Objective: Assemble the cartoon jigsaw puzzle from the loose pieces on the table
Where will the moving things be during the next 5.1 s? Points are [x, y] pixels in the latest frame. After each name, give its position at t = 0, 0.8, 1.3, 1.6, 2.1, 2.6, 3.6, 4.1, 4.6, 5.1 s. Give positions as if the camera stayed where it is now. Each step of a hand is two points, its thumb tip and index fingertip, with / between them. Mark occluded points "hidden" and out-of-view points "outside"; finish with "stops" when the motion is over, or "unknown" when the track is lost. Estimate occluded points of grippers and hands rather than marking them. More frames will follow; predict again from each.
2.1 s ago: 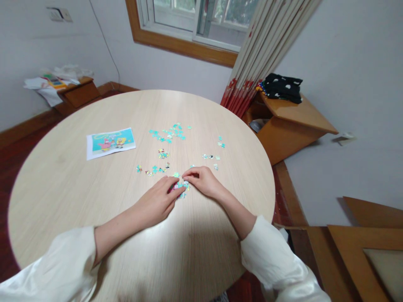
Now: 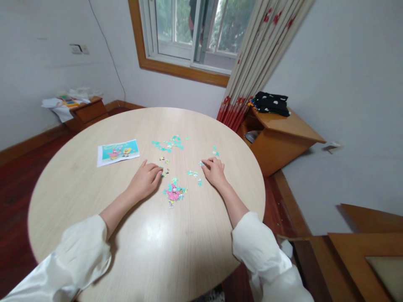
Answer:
small pale green patterned puzzle piece: hidden hidden [216, 157] [219, 160] [213, 162] [198, 175] [184, 190] [188, 174] [190, 164] [190, 165]
left hand: [161, 172]/[164, 172] [157, 172]/[160, 172] [157, 171]/[159, 172] [155, 169]/[154, 172] [155, 174]/[153, 178] [171, 193]/[174, 192] [175, 198]/[179, 197] [163, 180]/[167, 180] [142, 160]/[144, 162] [155, 170]/[157, 165]
right hand: [204, 166]/[201, 163] [206, 165]/[203, 162] [217, 161]/[213, 158] [221, 162]/[217, 160] [212, 165]/[212, 163] [199, 174]/[195, 173] [189, 188]/[183, 188] [194, 173]/[186, 171] [195, 163]/[188, 162] [196, 163]/[189, 163]

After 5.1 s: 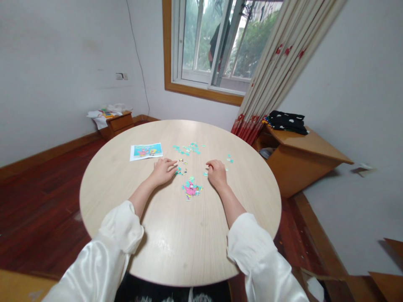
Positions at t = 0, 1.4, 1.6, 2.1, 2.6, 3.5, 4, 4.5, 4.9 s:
small pale green patterned puzzle piece: [207, 166] [205, 167] [204, 168] [199, 170] [196, 171] hidden hidden hidden hidden
small teal patterned puzzle piece: hidden [176, 164] [176, 164] [170, 162] [170, 167] [172, 163] [188, 170] stops
left hand: [175, 168]/[177, 165] [177, 164]/[174, 165] [176, 164]/[174, 165] [169, 161]/[169, 161] [168, 166]/[171, 167] [175, 162]/[171, 162] [190, 170]/[186, 168] stops
right hand: [211, 166]/[205, 166] [209, 168]/[202, 168] [208, 168]/[201, 168] [204, 170]/[197, 171] [200, 173]/[194, 173] [223, 164]/[217, 163] [188, 172]/[186, 173] [193, 170]/[188, 172] [192, 171]/[188, 172]

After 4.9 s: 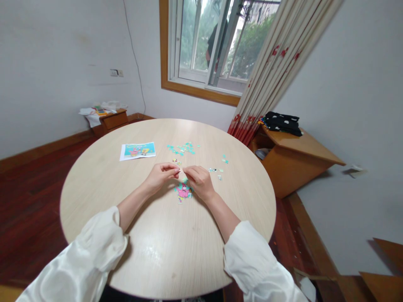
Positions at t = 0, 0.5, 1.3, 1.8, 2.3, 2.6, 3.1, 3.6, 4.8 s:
small teal patterned puzzle piece: [181, 169] [181, 170] [181, 170] [180, 171] [181, 172] [181, 170] [182, 170] [167, 163] [160, 166]
left hand: [181, 171]/[179, 171] [180, 172]/[180, 174] [181, 173]/[181, 175] [181, 173]/[180, 177] [180, 173]/[179, 177] [180, 170]/[181, 166] [182, 174]/[183, 169] [169, 167]/[167, 166] [159, 166]/[157, 165]
right hand: [185, 172]/[181, 173] [185, 173]/[181, 174] [184, 173]/[181, 174] [184, 173]/[181, 175] [184, 173]/[180, 175] [180, 172]/[182, 176] [180, 172]/[184, 176] [192, 171]/[195, 175] [191, 186]/[193, 179]

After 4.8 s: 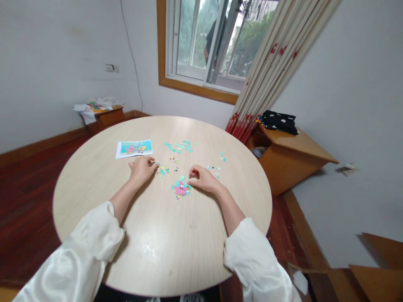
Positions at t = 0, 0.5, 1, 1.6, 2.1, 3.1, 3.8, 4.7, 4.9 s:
right hand: [189, 183]/[191, 177] [190, 183]/[190, 178] [190, 183]/[190, 179] [189, 183]/[190, 180] [189, 183]/[190, 180] [190, 183]/[189, 181] [207, 165]/[203, 165] [205, 169]/[205, 169] [205, 170]/[205, 169]

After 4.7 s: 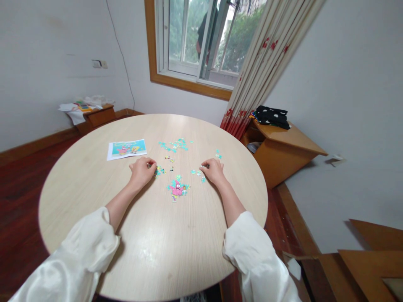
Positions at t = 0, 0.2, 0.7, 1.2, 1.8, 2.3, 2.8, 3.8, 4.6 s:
small turquoise puzzle piece with dark marking: [201, 168] [201, 167] [195, 164] [185, 177] [182, 181] [181, 180] [180, 180] [182, 180] [183, 178]
right hand: [201, 168]/[201, 167] [201, 168]/[201, 167] [194, 164]/[195, 162] [184, 176]/[184, 175] [182, 180]/[180, 183] [182, 180]/[178, 183] [181, 180]/[178, 182] [182, 181]/[180, 181] [183, 178]/[183, 178]

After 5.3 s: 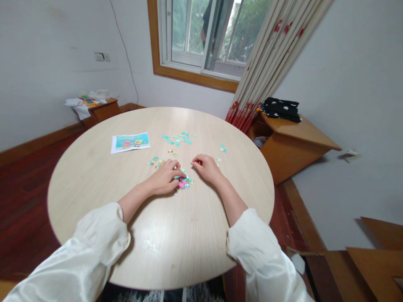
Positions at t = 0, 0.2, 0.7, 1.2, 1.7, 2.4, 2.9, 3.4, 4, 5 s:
small turquoise puzzle piece with dark marking: [191, 164] [191, 163] [200, 159] [206, 158] [204, 159] [203, 159] hidden hidden hidden hidden
small turquoise puzzle piece: hidden hidden [197, 166] [197, 166] [197, 166] [197, 166] [197, 166] [196, 167] [191, 164] [186, 168]
left hand: [176, 180]/[186, 178] [176, 180]/[185, 179] [175, 177]/[182, 177] [173, 171]/[181, 171] [174, 175]/[181, 177] stops
right hand: [192, 163]/[192, 166] [192, 163]/[192, 166] [203, 158]/[198, 159] [210, 157]/[204, 157] [207, 158]/[201, 159] [207, 159]/[200, 160] [206, 162]/[200, 165] [196, 167]/[196, 166] [191, 161]/[189, 165] [187, 166]/[182, 165]

